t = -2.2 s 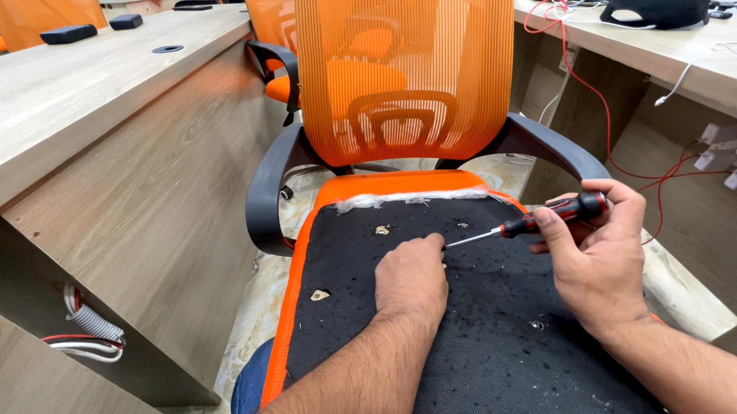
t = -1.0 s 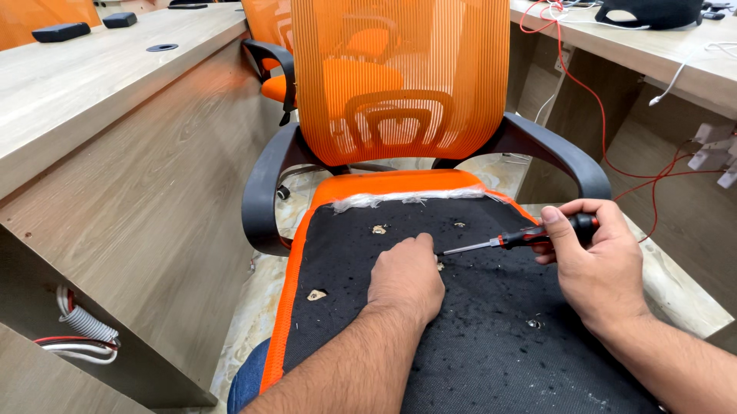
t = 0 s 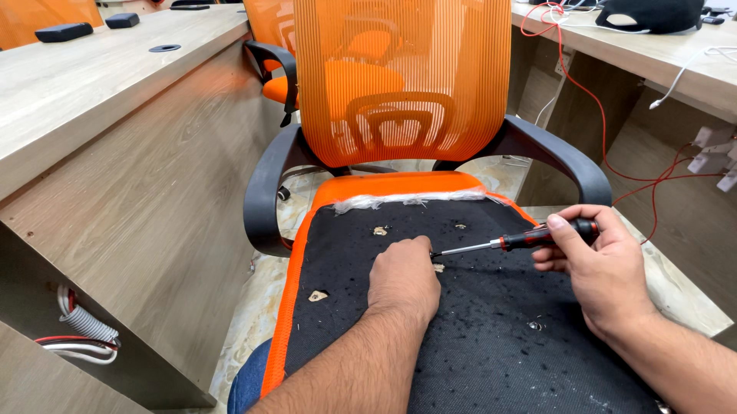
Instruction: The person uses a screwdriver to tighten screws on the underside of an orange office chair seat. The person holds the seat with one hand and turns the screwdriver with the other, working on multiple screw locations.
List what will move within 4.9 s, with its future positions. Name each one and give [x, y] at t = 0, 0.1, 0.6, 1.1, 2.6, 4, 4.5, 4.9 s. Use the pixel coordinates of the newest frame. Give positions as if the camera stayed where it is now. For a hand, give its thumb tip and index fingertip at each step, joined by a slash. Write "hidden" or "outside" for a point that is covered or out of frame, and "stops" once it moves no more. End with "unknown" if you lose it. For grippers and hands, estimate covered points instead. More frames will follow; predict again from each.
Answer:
black and red screwdriver: [518, 240] [519, 244] [516, 243] [503, 246] [495, 250] [491, 258] [487, 260] [485, 266]
small black screw: [435, 254] [435, 254] [432, 251] [421, 251] [413, 252] stops
left hand: [422, 274]/[422, 256] [421, 272]/[423, 256] [420, 273]/[419, 254] [410, 267]/[412, 257] [409, 260]/[405, 263] [398, 269]/[400, 257] stops
right hand: [558, 219]/[559, 217] [555, 221]/[559, 224] [549, 224]/[553, 225] [535, 232]/[535, 231] [524, 245]/[526, 238] [518, 249]/[516, 249] [512, 260]/[511, 254] [494, 274]/[506, 268]

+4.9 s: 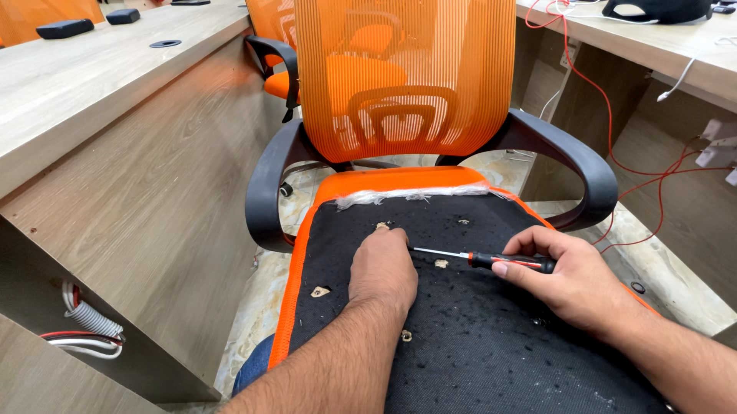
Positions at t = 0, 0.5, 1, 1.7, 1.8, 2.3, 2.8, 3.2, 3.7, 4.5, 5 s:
right hand: [495, 267]/[507, 261] [492, 278]/[508, 275] [489, 277]/[503, 272] [491, 274]/[500, 275] [482, 283]/[496, 262] [485, 283]/[504, 271] [486, 283]/[502, 272] [486, 284]/[503, 274] [489, 279]/[501, 277] [487, 285]/[501, 269] [485, 286]/[505, 268]

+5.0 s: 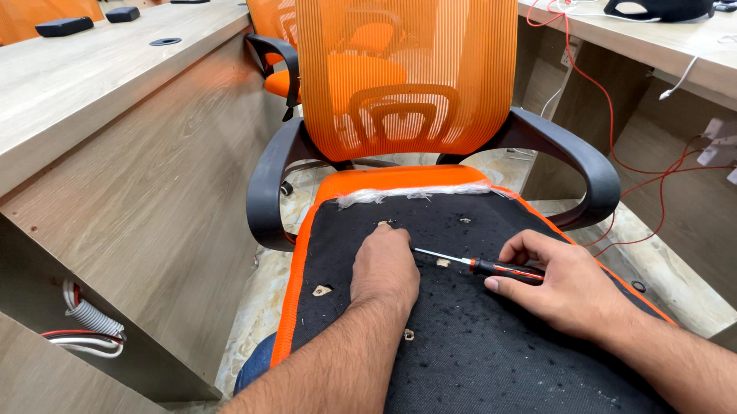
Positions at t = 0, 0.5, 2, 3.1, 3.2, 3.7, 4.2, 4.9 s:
black and red screwdriver: [484, 266] [484, 264] [487, 241] [485, 242] [485, 242] [489, 239] stops
right hand: [486, 284]/[506, 266] [495, 273]/[503, 262] [520, 236]/[524, 231] [517, 249]/[521, 224] [515, 245]/[523, 229] [516, 241]/[530, 223] [519, 241]/[524, 215] [523, 236]/[531, 219]

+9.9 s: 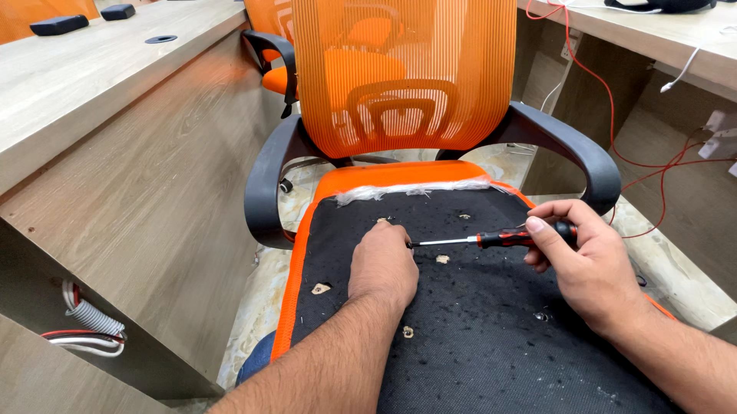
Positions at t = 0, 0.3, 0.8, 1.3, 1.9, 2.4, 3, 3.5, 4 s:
black and red screwdriver: [497, 238] [499, 237] [496, 238] [495, 239] [492, 239] [485, 241] [498, 226] [470, 200] [494, 209]
small black screw: [413, 244] [414, 243] [412, 243] [411, 243] [410, 240] [405, 238] [406, 237] [420, 236] [435, 244]
left hand: [409, 252]/[406, 247] [410, 251]/[406, 246] [408, 248]/[408, 248] [407, 248]/[408, 248] [408, 247]/[407, 246] [402, 245]/[391, 240] [409, 241]/[398, 233] [426, 241]/[415, 237] [437, 251]/[432, 246]
right hand: [535, 224]/[529, 219] [538, 222]/[532, 217] [532, 221]/[527, 221] [526, 227]/[526, 227] [518, 240]/[522, 228] [514, 236]/[510, 233] [542, 219]/[532, 220] [519, 207]/[480, 209] [493, 226]/[477, 225]

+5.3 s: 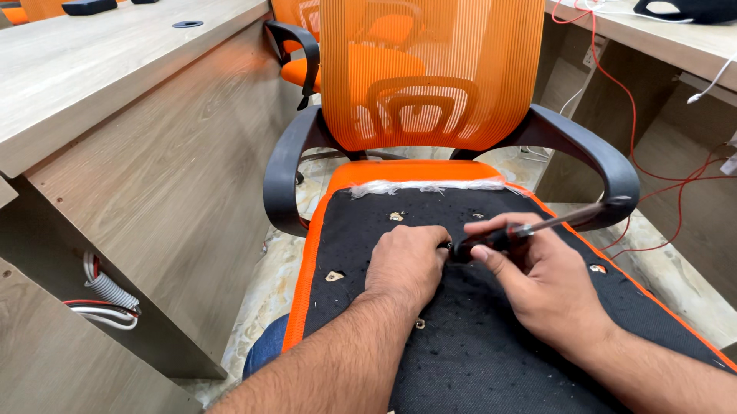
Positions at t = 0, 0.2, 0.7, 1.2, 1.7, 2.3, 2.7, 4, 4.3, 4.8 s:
right hand: [483, 255]/[480, 233] [484, 246]/[486, 224] [481, 254]/[482, 228] [480, 255]/[485, 233] [491, 247]/[493, 229] [492, 242]/[496, 224] [489, 249]/[491, 231] [500, 244]/[499, 225] stops

